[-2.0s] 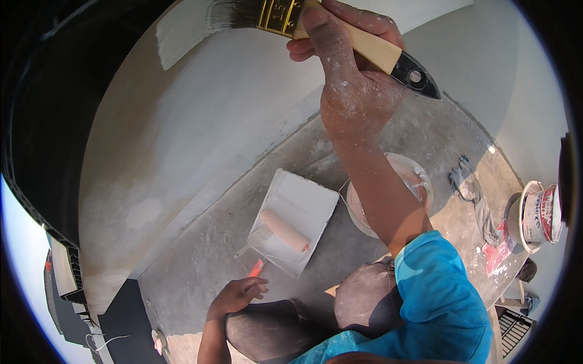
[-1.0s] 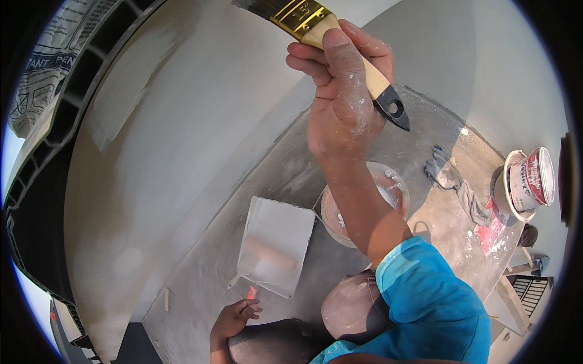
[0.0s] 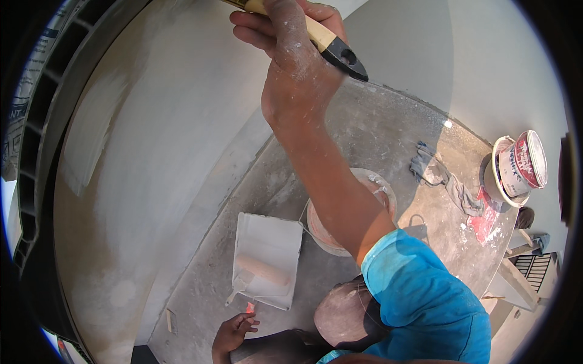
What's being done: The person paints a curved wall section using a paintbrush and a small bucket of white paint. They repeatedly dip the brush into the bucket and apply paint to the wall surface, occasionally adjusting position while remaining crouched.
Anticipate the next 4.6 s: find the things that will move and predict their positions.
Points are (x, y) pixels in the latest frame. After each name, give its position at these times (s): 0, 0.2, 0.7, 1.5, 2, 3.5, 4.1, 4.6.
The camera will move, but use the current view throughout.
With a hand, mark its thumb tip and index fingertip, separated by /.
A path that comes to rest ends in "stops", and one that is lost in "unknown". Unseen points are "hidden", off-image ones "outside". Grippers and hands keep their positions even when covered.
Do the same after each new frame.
wooden paintbrush with gold ferrule and black tip: (305, 27) (280, 32) (248, 56) (221, 88) (197, 118) (147, 208) (243, 62) (143, 247)
right hand: outside/(275, 2) (260, 6)/(261, 9) (217, 38)/(232, 40) (177, 73)/(202, 68) (148, 108)/(174, 95) (115, 196)/(131, 202) (219, 72)/(244, 38) (133, 231)/(117, 223)

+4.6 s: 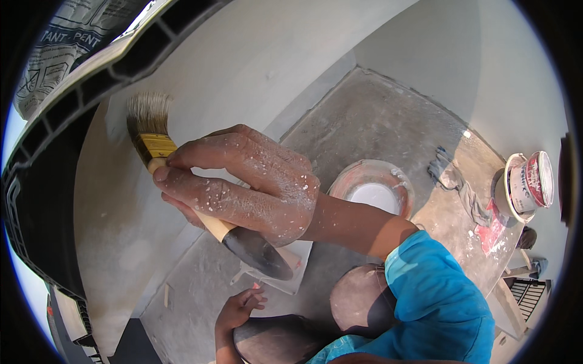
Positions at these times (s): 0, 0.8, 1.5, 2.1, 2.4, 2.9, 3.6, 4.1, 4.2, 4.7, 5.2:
wooden paintbrush with gold ferrule and black tip: (191, 196) outside (310, 50) (378, 21) (326, 77) outside (386, 10) outside outside (426, 8) (302, 100)
right hand: (178, 179)/(169, 163) outside (282, 28)/(294, 12) (346, 3)/outside (270, 55)/(287, 36) outside outside outside outside outside (278, 106)/(285, 90)

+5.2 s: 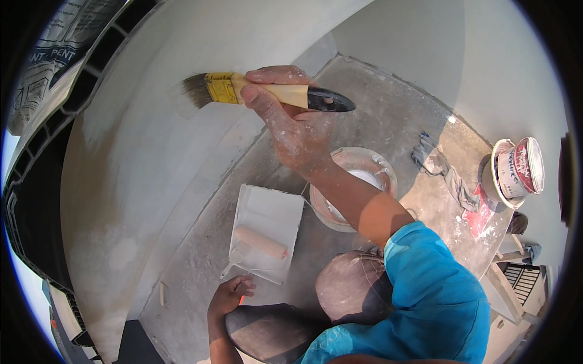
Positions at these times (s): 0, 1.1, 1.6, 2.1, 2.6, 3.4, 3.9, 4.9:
wooden paintbrush with gold ferrule and black tip: (269, 93) (211, 242) (379, 134) (360, 201) (314, 264) (341, 326) (364, 297) (407, 225)
white paint tray with roller: (266, 232) (266, 232) (266, 232) (266, 232) (271, 233) (266, 204) (261, 219) (253, 234)
orange-stained bucket of white paint: (353, 189) (353, 189) (353, 189) (353, 189) (353, 189) (374, 212) (385, 224) (377, 214)
left hand: (248, 283)/(251, 279) (251, 278)/(254, 275) (267, 274)/(267, 272) (263, 288)/(265, 296) (257, 273)/(260, 270) (242, 250)/(238, 243) (235, 263)/(235, 258) (361, 251)/(355, 237)
right hand: (245, 101)/(251, 84) (213, 246)/(202, 246) (372, 137)/(376, 130) (349, 208)/(356, 203) (299, 271)/(306, 263) (329, 330)/(336, 321) (402, 246)/(411, 239) (408, 226)/(408, 219)

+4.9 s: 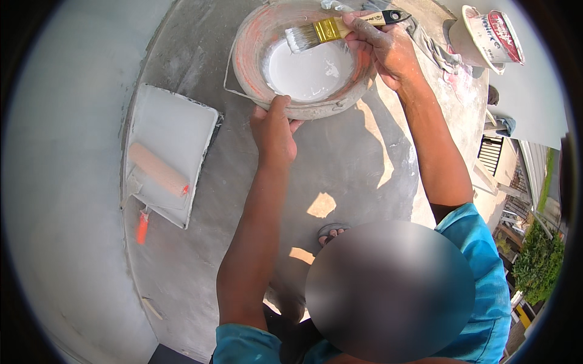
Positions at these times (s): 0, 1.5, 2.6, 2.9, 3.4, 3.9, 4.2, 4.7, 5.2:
orange-stained bucket of white paint: (305, 59) (184, 267) (193, 261) (192, 258) (194, 254) (193, 254) (197, 250) stops
left hand: (288, 95)/(276, 87) (179, 329)/(173, 314) (179, 322)/(175, 309) (177, 319)/(173, 305) (177, 314)/(174, 299) (174, 315)/(171, 302) (175, 312)/(171, 299) stops

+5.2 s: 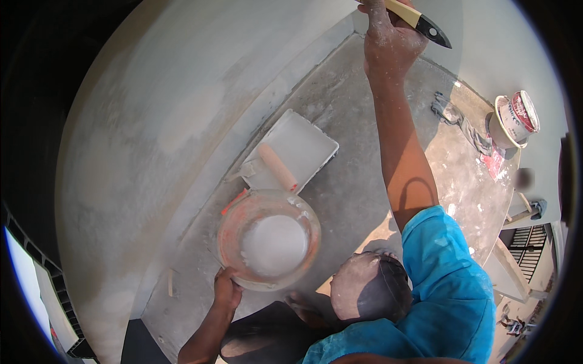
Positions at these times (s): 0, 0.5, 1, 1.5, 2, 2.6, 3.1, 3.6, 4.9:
wooden paintbrush with gold ferrule and black tip: (401, 11) (342, 54) (324, 67) (295, 110) (266, 186) (273, 212) (283, 214) (267, 221) (243, 201)
orange-stained bucket of white paint: (269, 239) (266, 241) (266, 242) (267, 242) (274, 239) (274, 238) (272, 234) (271, 233) (257, 239)
right hand: outside (306, 58)/(317, 41) (291, 76)/(304, 52) (266, 123)/(271, 104) (259, 213)/(262, 195) (274, 222)/(278, 212) (281, 204)/(281, 205) (279, 201)/(271, 210) (224, 208)/(221, 191)

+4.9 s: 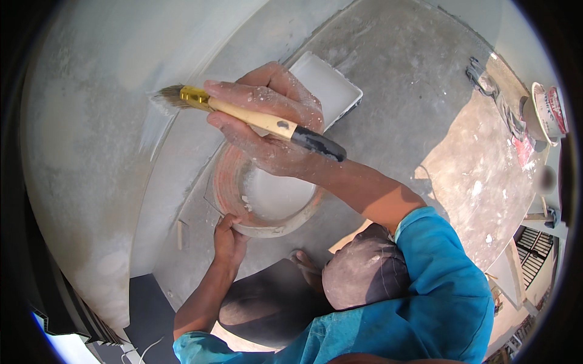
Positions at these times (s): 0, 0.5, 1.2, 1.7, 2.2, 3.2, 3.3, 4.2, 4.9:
wooden paintbrush with gold ferrule and black tip: (248, 116) (189, 221) (209, 178) (179, 229) (470, 14) (166, 239) (166, 248) (236, 175) (175, 228)
orange-stained bucket of white paint: (269, 182) (269, 181) (262, 196) (268, 175) (271, 185) (275, 177) (273, 180) (260, 197) (272, 181)
left hand: (236, 215)/(239, 205) (231, 221)/(234, 211) (229, 231)/(231, 219) (228, 222)/(230, 211) (237, 219)/(240, 207) (241, 221)/(241, 210) (241, 225)/(241, 213) (230, 224)/(235, 218) (233, 224)/(235, 215)
right hand: (221, 128)/(214, 98) (184, 219)/(166, 219) (183, 169)/(173, 142) (169, 219)/(148, 211) outside (173, 234)/(146, 242) (168, 251)/(143, 260) (206, 203)/(194, 203) (164, 226)/(158, 237)

